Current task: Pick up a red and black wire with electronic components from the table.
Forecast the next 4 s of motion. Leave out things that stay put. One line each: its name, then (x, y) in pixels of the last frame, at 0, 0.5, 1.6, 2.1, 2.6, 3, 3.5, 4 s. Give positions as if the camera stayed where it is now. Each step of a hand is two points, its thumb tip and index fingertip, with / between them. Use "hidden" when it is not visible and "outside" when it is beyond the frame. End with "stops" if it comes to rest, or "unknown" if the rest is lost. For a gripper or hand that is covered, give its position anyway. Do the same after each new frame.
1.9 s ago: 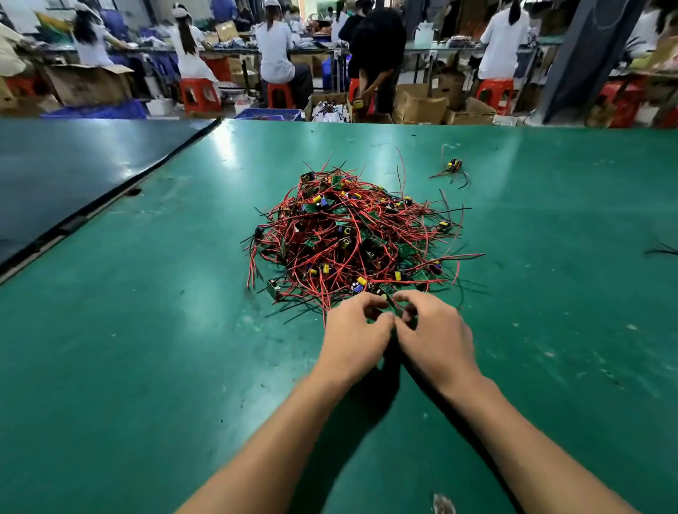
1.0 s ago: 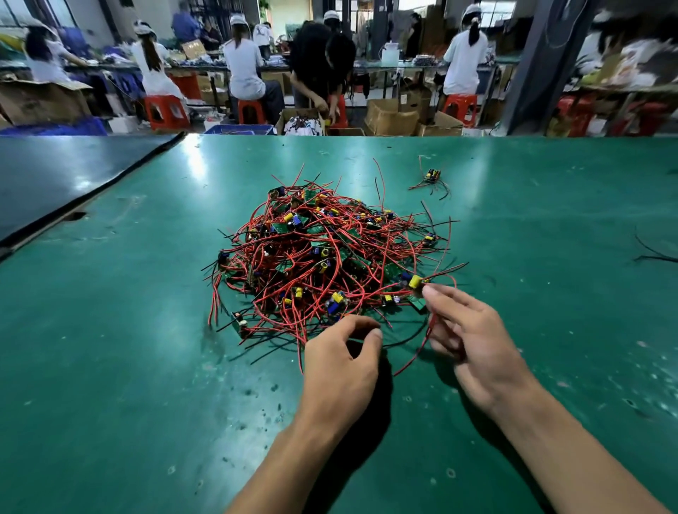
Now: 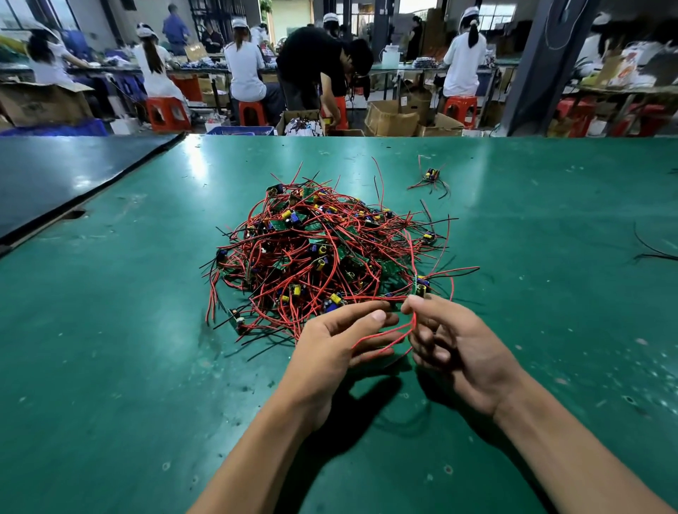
small circuit board with red and black wires: (420, 288) (393, 320) (397, 351) (394, 357) (388, 361) (382, 358) (386, 361) (386, 334)
left hand: (381, 318)/(389, 309) (382, 314)/(392, 314) (398, 348)/(405, 340) (398, 344)/(397, 352) (398, 347)/(401, 352) (395, 347)/(397, 348) (398, 348)/(398, 349) (382, 310)/(396, 322)
right hand: (405, 305)/(408, 314) (382, 344)/(412, 351) (390, 320)/(396, 326) (386, 321)/(402, 341) (425, 296)/(418, 301) (445, 283)/(440, 287) (456, 275)/(448, 285) (446, 273)/(422, 298)

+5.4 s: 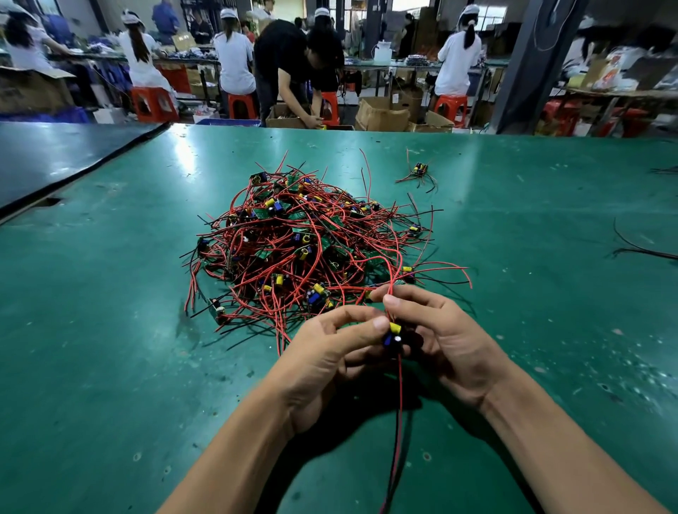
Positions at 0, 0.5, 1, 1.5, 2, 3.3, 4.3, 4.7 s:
small circuit board with red and black wires: (394, 336) (385, 343) (381, 346) (380, 354) (374, 350) (366, 344) (374, 321) (432, 294)
left hand: (392, 325)/(388, 317) (394, 334)/(379, 329) (385, 332)/(397, 335) (388, 338)/(399, 342) (385, 332)/(395, 335) (369, 324)/(379, 335) (333, 282)/(368, 300) (344, 277)/(376, 281)
right hand: (381, 306)/(371, 299) (372, 312)/(362, 311) (376, 304)/(372, 306) (402, 279)/(404, 278) (399, 294)/(391, 288) (440, 264)/(431, 282) (406, 269)/(414, 295) (409, 283)/(414, 282)

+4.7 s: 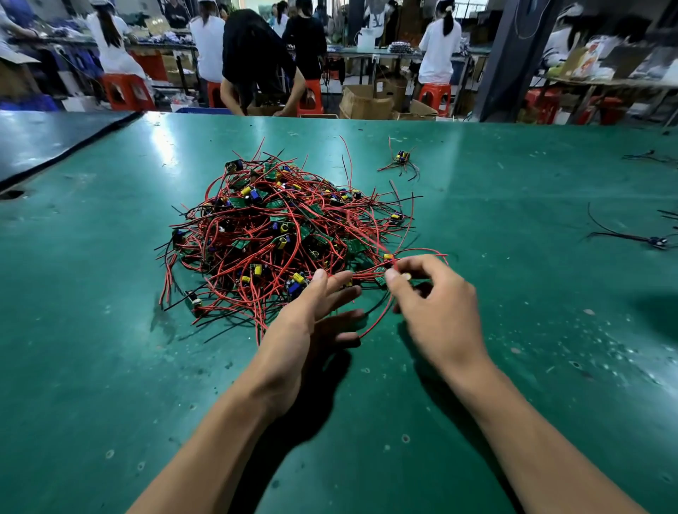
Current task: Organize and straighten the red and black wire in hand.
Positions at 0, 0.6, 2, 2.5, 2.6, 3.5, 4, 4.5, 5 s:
small circuit board with red and black wires: (409, 281) (447, 299) (517, 301) stops
small circuit board with red and black wires: hidden (382, 285) (361, 272) (416, 250) (452, 238) (369, 305) (367, 331) (365, 337) (366, 348)
left hand: (323, 267)/(355, 269) (378, 330)/(374, 309) (357, 286)/(356, 269) (344, 275)/(355, 288) (343, 275)/(351, 284) (361, 288)/(371, 286) (371, 309)/(379, 314) (379, 313)/(385, 325) (386, 323)/(389, 336)
right hand: (389, 271)/(394, 270) (436, 288)/(446, 262) (366, 283)/(355, 286) (431, 241)/(404, 237) (464, 231)/(425, 224) (371, 283)/(385, 289) (367, 290)/(361, 295) (381, 279)/(378, 293) (423, 251)/(415, 266)

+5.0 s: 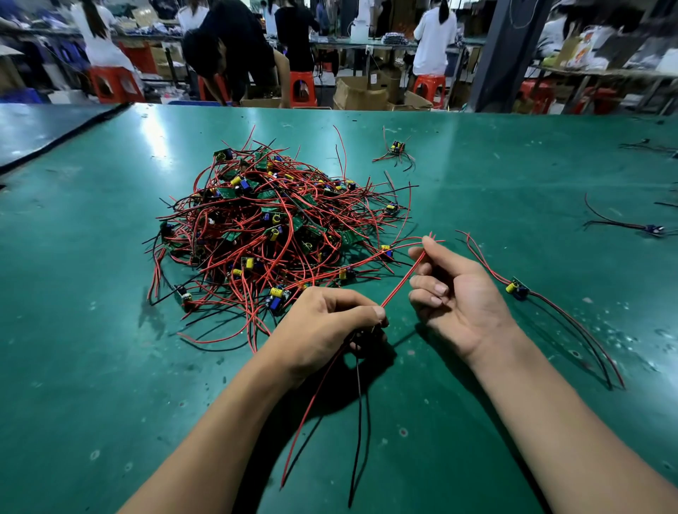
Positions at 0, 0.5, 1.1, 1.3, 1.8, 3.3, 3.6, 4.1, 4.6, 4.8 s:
small circuit board with red and black wires: (362, 339) (363, 341) (359, 301) (361, 291) (348, 258) (390, 301) (392, 306) (377, 328) (374, 341) (377, 345)
left hand: (383, 313)/(386, 326) (385, 316)/(387, 329) (358, 270)/(370, 283) (345, 253)/(363, 271) (345, 251)/(351, 246) (388, 294)/(388, 289) (389, 318)/(388, 294) (383, 308)/(389, 312) (388, 319)/(387, 331) (397, 326)/(395, 336)
right hand: (420, 239)/(412, 255) (434, 241)/(435, 257) (427, 229)/(395, 250) (401, 251)/(384, 261) (344, 305)/(352, 299) (402, 271)/(390, 279) (379, 275)/(370, 277) (372, 286)/(353, 285) (379, 282)/(389, 300) (394, 267)/(395, 272)

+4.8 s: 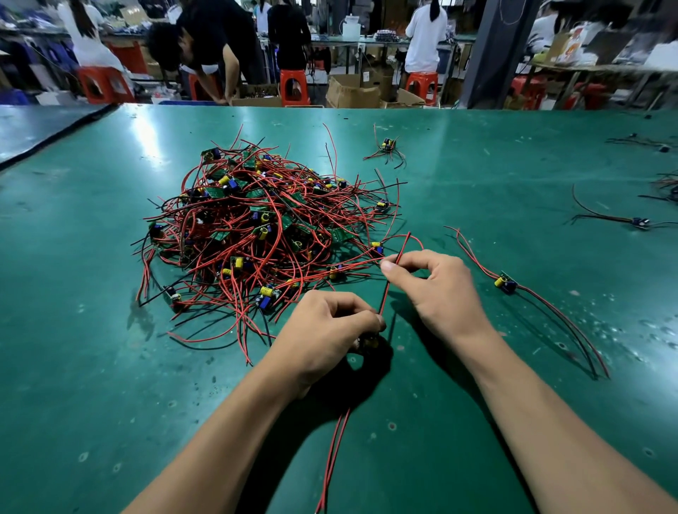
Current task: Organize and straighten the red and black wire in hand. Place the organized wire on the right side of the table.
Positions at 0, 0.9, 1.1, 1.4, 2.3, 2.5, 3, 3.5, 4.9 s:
small circuit board with red and black wires: (367, 341) (361, 345) (361, 347) (363, 326) (372, 282) (371, 269) (464, 265) hidden hidden
small circuit board with red and black wires: (376, 249) (376, 249) (376, 249) (376, 249) (376, 249) (376, 249) (376, 249) (376, 249) (427, 173)
left hand: (385, 321)/(383, 331) (378, 327)/(380, 337) (378, 330)/(379, 338) (369, 298)/(376, 317) (318, 246)/(361, 263) (318, 245)/(361, 262) (329, 254)/(366, 282) (330, 254)/(365, 285) (342, 266)/(361, 284)
right hand: (383, 264)/(384, 268) (409, 235)/(416, 240) (413, 232)/(421, 241) (431, 214)/(424, 230) (354, 287)/(363, 264) (366, 266)/(372, 253) (449, 262)/(451, 250) (413, 274)/(412, 259) (479, 155)/(456, 158)

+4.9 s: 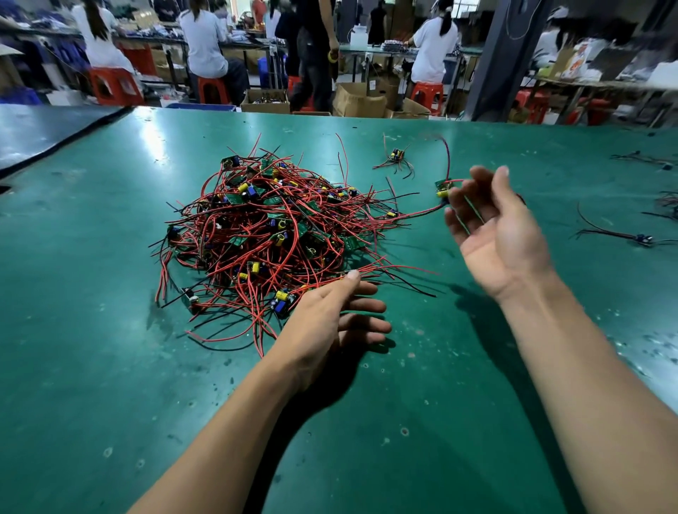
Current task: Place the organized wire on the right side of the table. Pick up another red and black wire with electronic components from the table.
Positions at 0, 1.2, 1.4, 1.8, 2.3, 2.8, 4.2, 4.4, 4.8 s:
small circuit board with red and black wires: (446, 189) (400, 229) (407, 233) (393, 280) (363, 274) (365, 284) (382, 304) (379, 304) (378, 313)
left hand: (359, 275)/(376, 293) (383, 276)/(346, 244) (357, 275)/(342, 260) (384, 295)/(383, 269) (364, 278)/(363, 277) (369, 283)/(383, 290) (379, 301)/(390, 310) (377, 296)/(386, 309) (383, 301)/(388, 314)
right hand: (495, 172)/(473, 175) (453, 234)/(429, 235) (463, 235)/(443, 222) (419, 256)/(410, 252) (393, 269)/(383, 260) (392, 266)/(389, 264) (379, 284)/(371, 288) (378, 289)/(369, 289) (384, 275)/(395, 290)

